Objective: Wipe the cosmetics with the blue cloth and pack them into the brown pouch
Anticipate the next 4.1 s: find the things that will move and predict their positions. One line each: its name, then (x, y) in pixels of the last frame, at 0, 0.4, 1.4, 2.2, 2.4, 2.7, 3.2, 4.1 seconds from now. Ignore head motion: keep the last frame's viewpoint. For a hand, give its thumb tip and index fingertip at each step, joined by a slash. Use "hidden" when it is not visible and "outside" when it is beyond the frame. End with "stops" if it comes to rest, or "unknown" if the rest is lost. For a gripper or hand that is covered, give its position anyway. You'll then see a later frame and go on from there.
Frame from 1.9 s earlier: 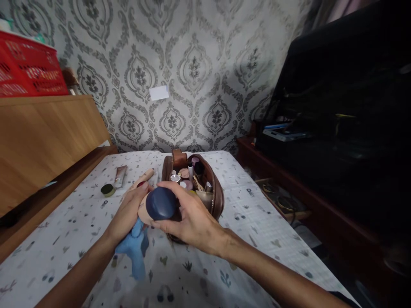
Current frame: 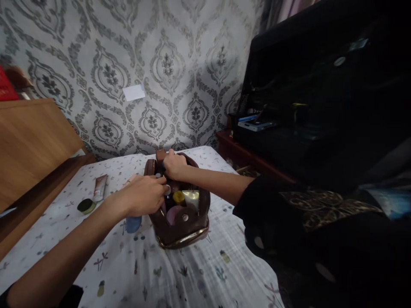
blue cloth: (133, 223) (135, 224) (92, 235) (97, 264) (112, 268) (104, 296) (117, 291) (122, 264)
green jar with dark lid: (86, 206) (86, 206) (83, 206) (107, 231) (123, 256) (123, 267) (128, 270) (132, 259)
left hand: (161, 195)/(165, 196) (160, 192)/(170, 190) (84, 209)/(82, 205) (113, 232)/(112, 222) (133, 259)/(134, 243) (115, 250)/(124, 241) (121, 257)/(141, 237) (124, 247)/(142, 245)
right hand: (166, 170)/(165, 163) (167, 171)/(165, 166) (150, 278)/(146, 297) (128, 256)/(125, 252) (133, 251)/(127, 256) (124, 272)/(128, 256) (133, 263)/(125, 260) (130, 271)/(125, 255)

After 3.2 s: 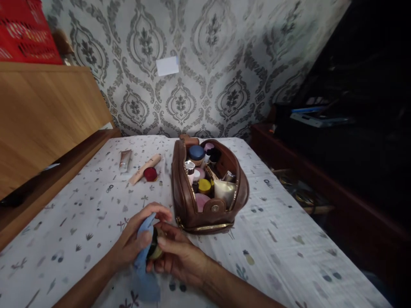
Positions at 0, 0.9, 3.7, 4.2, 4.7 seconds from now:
blue cloth: (145, 261) (147, 236) (174, 224) (152, 202) (149, 192)
green jar with dark lid: (154, 244) (157, 239) hidden (201, 202) (201, 202)
left hand: (151, 231)/(167, 216) (150, 221)/(165, 223) (178, 233)/(195, 221) (152, 190)/(159, 182) (156, 175)/(154, 167)

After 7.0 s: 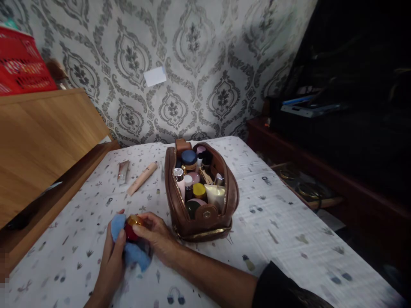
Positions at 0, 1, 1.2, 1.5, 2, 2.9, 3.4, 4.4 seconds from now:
blue cloth: (128, 244) (130, 245) (128, 238) (125, 227) (138, 226) (122, 232) (136, 226) hidden
red jar with gold lid: (133, 228) (134, 224) (137, 221) (140, 224) (150, 228) (135, 234) (142, 257) (195, 211)
right hand: (132, 230)/(136, 220) (127, 239)/(136, 216) (130, 232)/(140, 214) (131, 236)/(140, 217) (137, 235)/(141, 228) (122, 251)/(130, 226) (134, 289)/(134, 241) (185, 225)/(191, 191)

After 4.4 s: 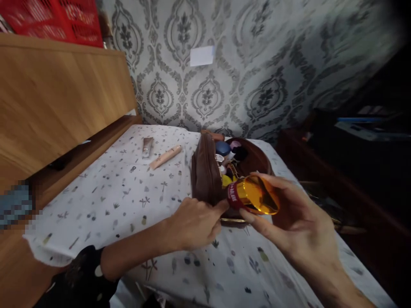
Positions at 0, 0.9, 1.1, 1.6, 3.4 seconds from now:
blue cloth: hidden (217, 221) (214, 219) (205, 214) hidden
red jar with gold lid: (252, 195) (222, 188) (220, 187) (216, 186) (229, 164)
left hand: (216, 219)/(225, 206) (211, 218)/(229, 209) (214, 218)/(229, 208) (209, 212)/(219, 203) (229, 194)/(234, 197)
right hand: (239, 204)/(251, 176) (227, 198)/(218, 176) (226, 197)/(219, 175) (232, 198)/(219, 173) (253, 169)/(260, 164)

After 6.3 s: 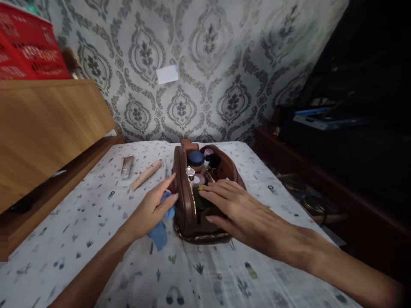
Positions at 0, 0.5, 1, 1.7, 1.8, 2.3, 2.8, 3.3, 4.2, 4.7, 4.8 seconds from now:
blue cloth: (160, 227) (161, 225) (131, 192) (130, 192) (126, 198) (120, 226) (130, 209) (142, 200) (131, 216) (133, 210) (138, 212)
green jar with dark lid: (200, 200) (205, 195) stops
silver cosmetic tube: (127, 167) (127, 167) (127, 167) (126, 171) (122, 175) (113, 192) (134, 207) (139, 215) (142, 223) (141, 219) (141, 220)
left hand: (177, 192)/(176, 172) (177, 193)/(176, 171) (128, 171)/(124, 167) (125, 177)/(121, 173) (124, 181)/(121, 176) (130, 192)/(130, 195) (138, 190)/(138, 192) (142, 202)/(143, 197) (132, 208)/(136, 212) (131, 202)/(138, 200) (135, 206)/(143, 206)
right hand: (210, 212)/(200, 202) (198, 202)/(192, 181) unknown

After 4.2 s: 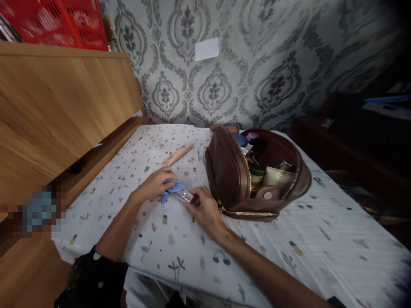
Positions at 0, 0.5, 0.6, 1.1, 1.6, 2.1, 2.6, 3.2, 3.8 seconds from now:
blue cloth: (172, 188) (176, 184) (182, 186) (164, 182) (155, 191) (167, 190) (179, 189) (171, 177) (156, 187)
silver cosmetic tube: (184, 196) (184, 192) (186, 192) (182, 188) (176, 191) (179, 195) (181, 196) (179, 192) (178, 187)
left hand: (173, 182)/(176, 185) (174, 176)/(179, 175) (179, 180)/(184, 181) (166, 172)/(171, 172) (161, 178)/(166, 183) (171, 186)/(178, 189) (176, 184)/(180, 191) (169, 173)/(175, 171) (169, 172)/(160, 183)
right hand: (189, 204)/(189, 199) (186, 200)/(188, 191) (185, 197)/(188, 191) (188, 193)/(190, 186) (187, 198)/(187, 187) (186, 196)/(187, 191) (185, 199)/(184, 191) (188, 196)/(189, 189) (192, 194)/(190, 184)

